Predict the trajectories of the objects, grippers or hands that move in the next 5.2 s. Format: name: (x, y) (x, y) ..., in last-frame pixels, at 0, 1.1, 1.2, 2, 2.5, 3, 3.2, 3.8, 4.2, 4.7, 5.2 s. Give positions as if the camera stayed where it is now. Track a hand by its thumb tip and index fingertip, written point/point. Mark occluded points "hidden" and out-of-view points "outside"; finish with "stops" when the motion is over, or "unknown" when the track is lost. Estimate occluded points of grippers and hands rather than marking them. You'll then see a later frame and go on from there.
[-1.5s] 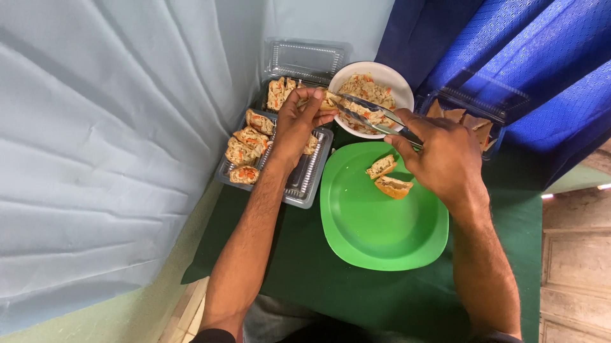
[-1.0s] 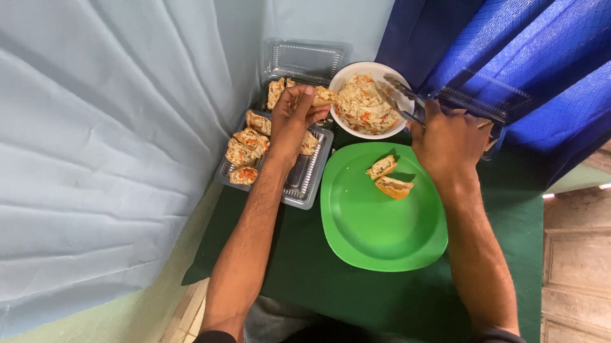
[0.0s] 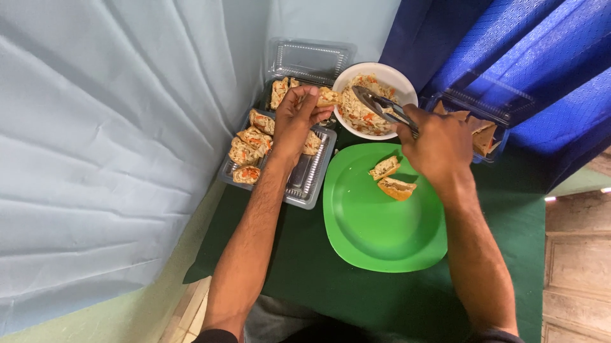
metal tongs: (386, 107) (398, 110) (402, 107) (382, 105) (384, 119) (388, 121) (392, 119) (403, 108) (394, 116) (395, 114) (390, 117)
left hand: (314, 89)/(317, 89) (317, 89)/(322, 87) (310, 87)/(316, 85) (312, 88)/(317, 86) (322, 91)/(329, 93) (320, 93)/(329, 93) (318, 90)/(325, 90) (321, 91)/(327, 90) (319, 90)/(324, 86) (321, 92)/(327, 89) (324, 95)/(331, 91)
right hand: (399, 130)/(405, 112) (410, 131)/(419, 109) (413, 131)/(425, 109) (395, 126)/(402, 108) (404, 137)/(401, 116) (404, 138)/(406, 118) (405, 140)/(410, 117) (415, 130)/(424, 111) (403, 139)/(415, 115) (403, 137)/(415, 114) (400, 143)/(413, 112)

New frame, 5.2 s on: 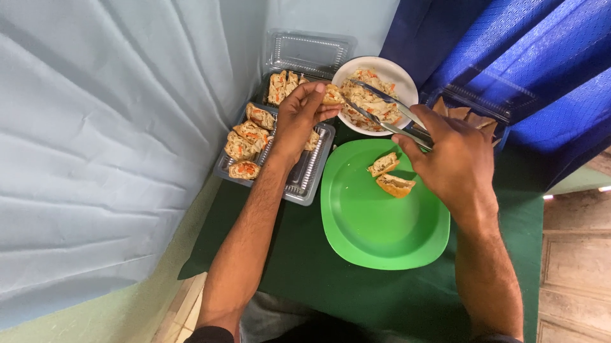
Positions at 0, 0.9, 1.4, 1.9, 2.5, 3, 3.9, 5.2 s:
metal tongs: (390, 113) (383, 113) (391, 103) (373, 96) (402, 99) (388, 114) (388, 114) (389, 103)
stuffed fried tofu piece: (331, 95) (335, 98) (320, 88) (320, 90) (329, 94) (332, 96) (333, 98) (317, 86)
left hand: (323, 90)/(330, 86) (327, 92)/(333, 90) (302, 80)/(308, 76) (307, 80)/(312, 77) (319, 87)/(323, 86) (324, 89)/(330, 89) (325, 90)/(330, 88) (298, 79)/(304, 80)
right hand: (400, 140)/(414, 108) (398, 143)/(411, 113) (400, 128)/(413, 104) (397, 114)/(393, 97) (409, 121)/(418, 103) (401, 138)/(409, 114) (400, 138)/(408, 106) (399, 126)/(412, 105)

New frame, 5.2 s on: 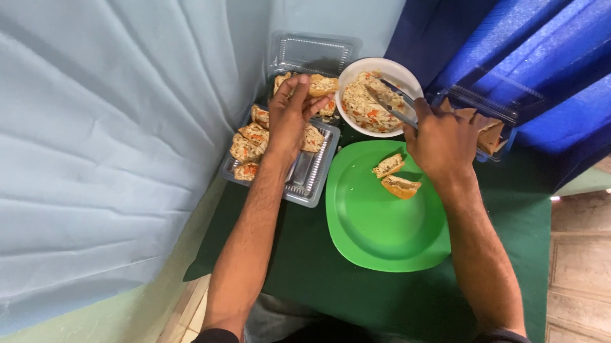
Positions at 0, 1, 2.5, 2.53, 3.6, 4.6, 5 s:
metal tongs: (395, 103) (407, 110) (408, 112) (407, 112) (419, 105) (385, 113) (384, 114)
stuffed fried tofu piece: (323, 86) (336, 94) (347, 96) (347, 95) (342, 94) (332, 89) (333, 89)
left hand: (304, 78)/(310, 80) (325, 87)/(331, 87) (336, 92)/(338, 90) (336, 92)/(339, 90) (330, 89)/(334, 88) (314, 81)/(318, 84) (317, 81)/(321, 84)
right hand: (406, 126)/(419, 104) (423, 129)/(425, 108) (423, 139)/(435, 106) (421, 140)/(434, 107) (423, 136)/(443, 102) (394, 132)/(404, 132) (393, 131)/(397, 122)

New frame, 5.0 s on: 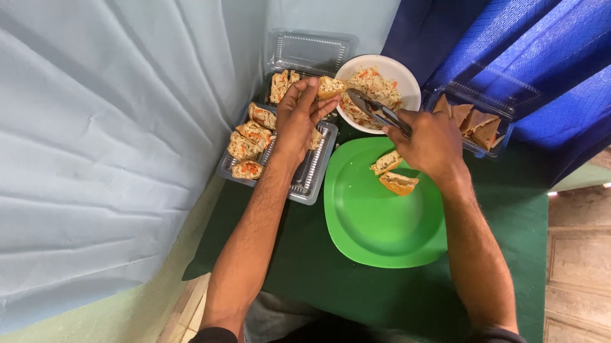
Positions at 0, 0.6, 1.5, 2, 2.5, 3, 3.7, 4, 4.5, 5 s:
metal tongs: (381, 112) (399, 113) (387, 110) (401, 109) (390, 109) (381, 107) (407, 104) (396, 114) (400, 107) (384, 100)
left hand: (314, 80)/(318, 82) (320, 85)/(326, 81) (327, 87)/(334, 86) (322, 85)/(328, 84) (310, 80)/(319, 82) (308, 81)/(317, 81) (319, 84)/(326, 83) (322, 86)/(330, 86) (323, 87)/(329, 86) (320, 85)/(325, 84)
right hand: (390, 129)/(394, 120) (414, 138)/(420, 113) (398, 138)/(413, 106) (417, 137)/(421, 107) (401, 134)/(407, 112) (394, 129)/(398, 106) (418, 125)/(429, 102) (410, 135)/(417, 111) (418, 130)/(421, 108) (398, 129)/(409, 100)

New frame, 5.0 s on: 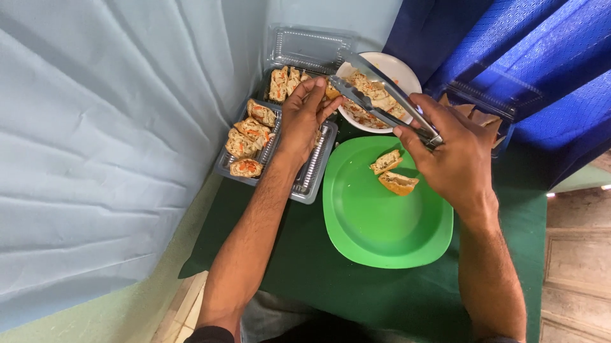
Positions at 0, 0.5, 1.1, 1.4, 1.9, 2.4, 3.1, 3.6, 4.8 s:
metal tongs: (387, 99) (397, 100) (402, 104) (397, 103) (403, 106) (401, 104) (383, 111) (388, 116) (398, 103)
left hand: (322, 83)/(327, 82) (323, 84)/(329, 79) (323, 83)/(328, 82) (324, 84)/(329, 82) (327, 85)/(332, 82) (310, 79)/(317, 80) (312, 78)/(318, 80) stops
right hand: (401, 129)/(412, 100) (411, 125)/(424, 98) (417, 130)/(432, 101) (407, 128)/(420, 102) (419, 132)/(432, 102) (407, 122)/(418, 98) (391, 128)/(409, 118) (403, 140)/(419, 125) (407, 124)/(422, 106)

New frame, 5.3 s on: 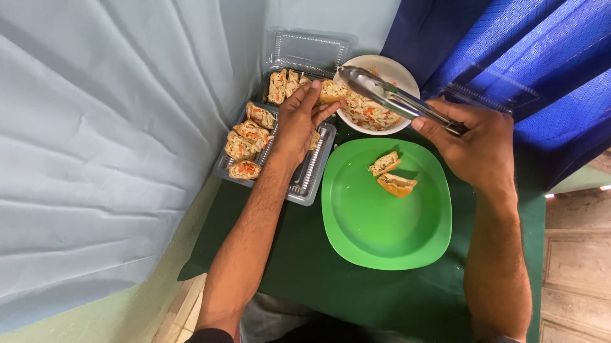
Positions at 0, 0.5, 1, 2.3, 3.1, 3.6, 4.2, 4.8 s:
metal tongs: (400, 100) (397, 106) (413, 92) (410, 99) (406, 100) (404, 100) (410, 96) (411, 100)
stuffed fried tofu piece: (332, 91) (332, 93) (341, 92) (352, 93) (349, 94) (348, 89) (340, 86) (338, 85)
left hand: (318, 85)/(327, 86) (323, 86)/(332, 87) (329, 88)/(335, 86) (357, 92)/(349, 84) (341, 76)/(354, 78) (338, 76)/(352, 82) (349, 77)/(346, 73) (349, 81)/(346, 74)

